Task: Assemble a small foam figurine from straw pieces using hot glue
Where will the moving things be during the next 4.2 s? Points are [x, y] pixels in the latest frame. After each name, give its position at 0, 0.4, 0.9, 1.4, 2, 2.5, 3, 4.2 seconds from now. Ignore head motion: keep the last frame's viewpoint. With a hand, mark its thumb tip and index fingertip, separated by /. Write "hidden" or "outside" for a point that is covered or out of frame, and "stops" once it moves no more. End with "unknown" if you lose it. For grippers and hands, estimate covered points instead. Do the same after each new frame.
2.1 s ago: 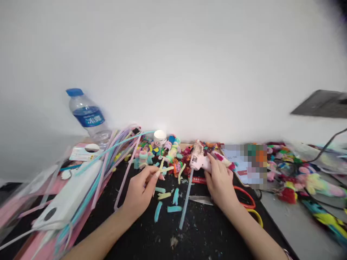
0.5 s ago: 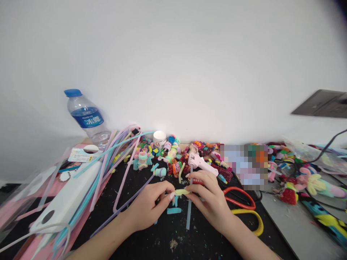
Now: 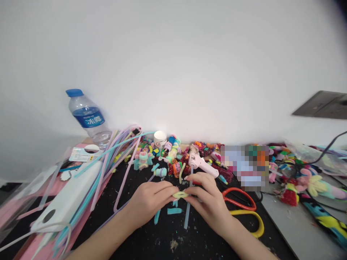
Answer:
left hand: [173, 196]/[179, 191] [174, 197]/[176, 195] [172, 198]/[176, 196] [172, 198]/[175, 197] [173, 195]/[175, 195] [173, 194]/[175, 193] [172, 194]/[173, 194] [171, 194]/[175, 192]

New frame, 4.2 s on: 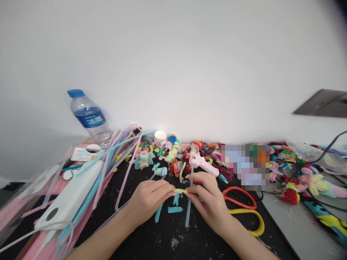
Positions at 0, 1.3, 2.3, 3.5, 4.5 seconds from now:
folded yellow pipe cleaner piece: [179, 191] [180, 190] [180, 188] [158, 166] [154, 166]
left hand: [172, 192]/[176, 191] [172, 191]/[176, 190] [170, 190]/[177, 188] [152, 169]/[155, 163] [150, 168]/[156, 160]
right hand: [191, 191]/[187, 192] [191, 191]/[189, 193] [191, 190]/[188, 190] [200, 185]/[192, 178] [201, 185]/[192, 179]

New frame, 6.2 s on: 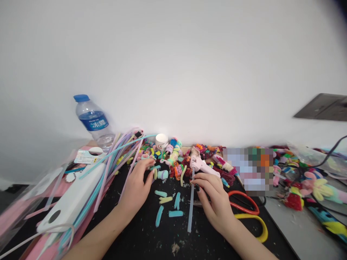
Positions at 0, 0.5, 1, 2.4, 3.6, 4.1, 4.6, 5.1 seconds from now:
folded yellow pipe cleaner piece: [155, 173] [154, 171] [156, 171] hidden [185, 206] [171, 198] [181, 198] hidden
folded light blue pipe cleaner piece: [161, 194] [161, 194] [161, 194] [168, 187] [180, 198] [175, 188] [177, 194] [172, 187]
left hand: [151, 170]/[154, 161] [151, 169]/[156, 164] [153, 169]/[157, 163] [164, 186]/[164, 190] [177, 195]/[181, 203] [172, 187]/[175, 194] [176, 190]/[178, 197] [170, 183]/[174, 190]
right hand: [201, 188]/[193, 184] [200, 189]/[192, 184] [200, 188]/[192, 183] [202, 189]/[194, 183] [193, 200]/[186, 200] [193, 201]/[187, 200] [192, 203]/[181, 195] [193, 194]/[184, 190]

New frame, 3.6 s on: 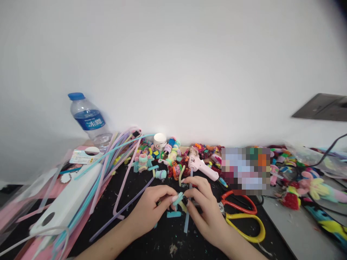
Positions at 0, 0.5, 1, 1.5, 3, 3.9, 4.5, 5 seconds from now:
folded yellow pipe cleaner piece: [183, 207] [169, 199] [179, 199] hidden [183, 193] [185, 193] [171, 173] [157, 165]
folded light blue pipe cleaner piece: [178, 199] [173, 189] [175, 195] [170, 188] [173, 192] [174, 195] [163, 178] [152, 168]
left hand: [175, 196]/[179, 204] [170, 187]/[173, 195] [173, 191]/[176, 198] [168, 184]/[172, 191] [172, 187]/[176, 195] [175, 191]/[178, 198] [160, 176]/[164, 179] [147, 168]/[150, 169]
right hand: [191, 201]/[184, 201] [191, 202]/[185, 201] [190, 204]/[179, 196] [191, 195]/[182, 191] [194, 190]/[184, 187] [195, 188]/[185, 185] [197, 187]/[189, 181] [197, 187]/[190, 184]

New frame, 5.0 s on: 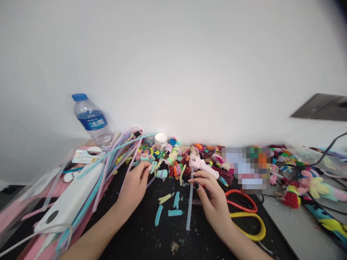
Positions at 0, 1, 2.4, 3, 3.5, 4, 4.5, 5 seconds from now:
folded light blue pipe cleaner piece: [153, 167] [160, 174] [180, 194] [182, 216] [182, 205] [182, 205] [178, 190] [168, 174]
left hand: [149, 168]/[152, 169] [154, 175]/[158, 175] [178, 195]/[177, 202] [182, 216]/[175, 220] [178, 201]/[180, 208] [177, 202]/[180, 209] [172, 189]/[175, 198] [164, 178]/[165, 185]
right hand: [198, 185]/[191, 183] [203, 188]/[197, 178] [190, 200]/[188, 196] [193, 202]/[190, 210] [194, 198]/[190, 205] [193, 198]/[189, 205] [209, 178]/[208, 165] [211, 172]/[207, 160]

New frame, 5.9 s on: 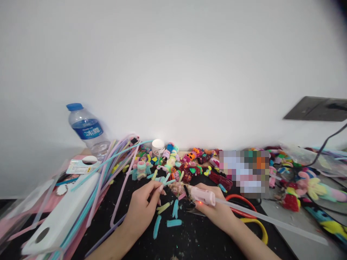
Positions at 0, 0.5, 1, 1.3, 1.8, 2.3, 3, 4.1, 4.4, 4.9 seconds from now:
pink hot glue gun: [196, 194] [195, 193] [196, 192] [197, 191] [197, 189] [197, 188] [194, 169] stops
folded light blue pipe cleaner piece: [168, 181] [167, 182] [167, 181] [166, 179] [166, 178] [163, 176] [159, 176] [180, 202] stops
left hand: [162, 188]/[164, 194] [162, 189]/[165, 196] [161, 188]/[164, 195] [160, 187]/[163, 194] [160, 186]/[162, 192] [158, 186]/[160, 191] [156, 184]/[158, 190] [176, 204]/[175, 213] [176, 204]/[175, 214] [173, 205]/[175, 211]
right hand: [193, 200]/[197, 203] [193, 199]/[200, 204] [194, 198]/[199, 202] [194, 196]/[200, 202] [194, 194]/[200, 200] [194, 193]/[199, 198] [203, 181]/[201, 163] [190, 203]/[184, 195] [190, 202]/[186, 198] [190, 202]/[186, 200]

